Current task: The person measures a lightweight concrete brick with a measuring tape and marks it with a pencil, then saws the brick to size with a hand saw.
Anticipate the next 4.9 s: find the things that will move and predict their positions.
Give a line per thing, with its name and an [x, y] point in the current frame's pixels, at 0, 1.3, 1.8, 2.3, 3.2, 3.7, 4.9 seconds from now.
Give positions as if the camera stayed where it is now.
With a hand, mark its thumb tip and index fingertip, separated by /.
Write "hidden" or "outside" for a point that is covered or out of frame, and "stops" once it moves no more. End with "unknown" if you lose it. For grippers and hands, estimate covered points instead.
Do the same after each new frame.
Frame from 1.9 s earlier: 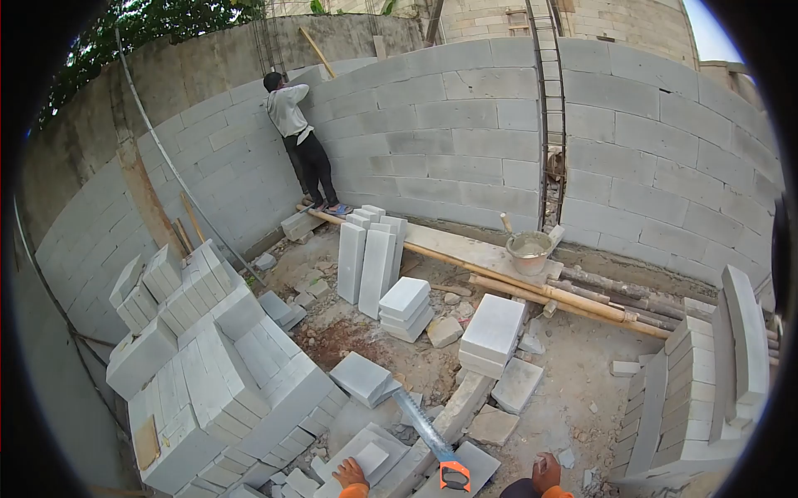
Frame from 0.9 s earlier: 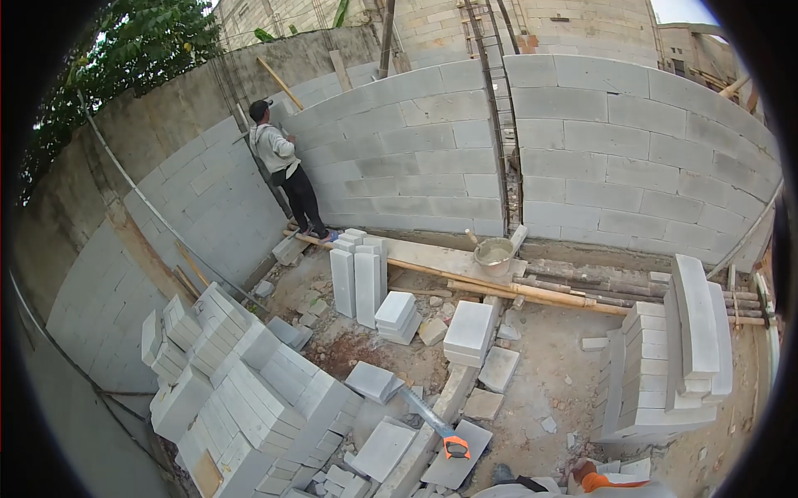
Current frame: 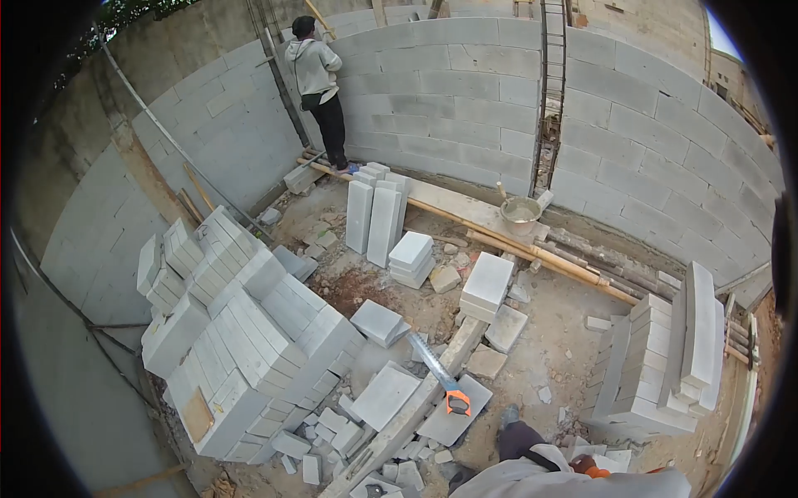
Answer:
cut white lightweight concrete brick: hidden [513, 276] [525, 255] [494, 254] [490, 268] stops
left hand: [420, 477]/[394, 470] [491, 280]/[477, 288] [520, 311]/[516, 324] [495, 256]/[480, 268] [481, 270]/[468, 290] [491, 292]/[483, 308] [482, 394]/[473, 403]
right hand: [566, 466]/[572, 463] [540, 270]/[528, 274] [539, 249]/[535, 255] [509, 251]/[503, 258] [495, 248]/[497, 251] [493, 262]/[491, 247] [518, 296]/[514, 298]

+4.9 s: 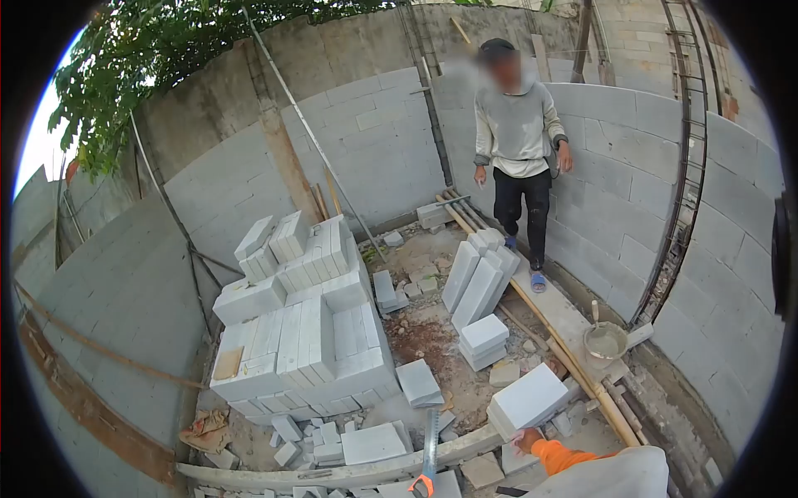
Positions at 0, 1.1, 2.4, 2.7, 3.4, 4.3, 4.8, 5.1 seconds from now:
left hand: outside [424, 485]/[414, 484] outside outside outside outside outside outside
right hand: [512, 444]/[509, 442] outside outside outside outside outside outside outside

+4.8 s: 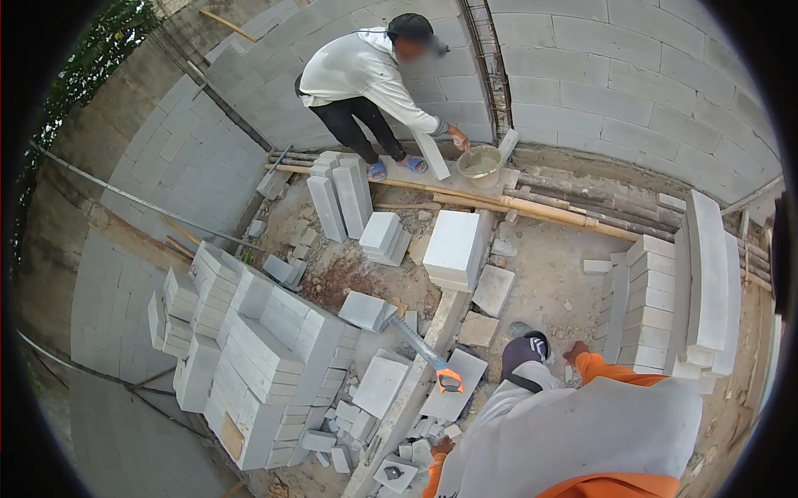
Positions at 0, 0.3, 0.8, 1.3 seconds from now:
left hand: [459, 440]/[457, 438] [444, 429]/[445, 428] [445, 416]/[444, 414] [442, 432]/[441, 430]
right hand: [562, 355]/[570, 353] [584, 353]/[591, 350] [589, 388]/[598, 384] [578, 353]/[583, 339]

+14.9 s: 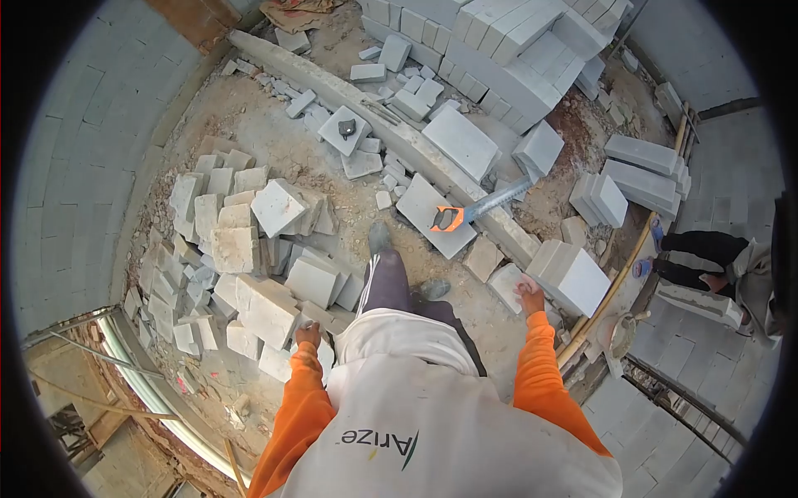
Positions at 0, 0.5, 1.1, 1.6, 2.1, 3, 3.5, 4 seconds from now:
left hand: [318, 319]/[316, 323] [305, 235]/[300, 240] [359, 115]/[359, 114] [404, 136]/[397, 134] [369, 139]/[364, 140] [361, 113]/[356, 112] [333, 103]/[327, 100] [342, 99]/[341, 102]
right hand: [519, 287]/[520, 277] [476, 358]/[475, 358] [412, 300]/[413, 304] [428, 308]/[424, 304] [440, 313]/[439, 312] [384, 276]/[384, 276] [371, 250]/[361, 249] [369, 255]/[366, 254]

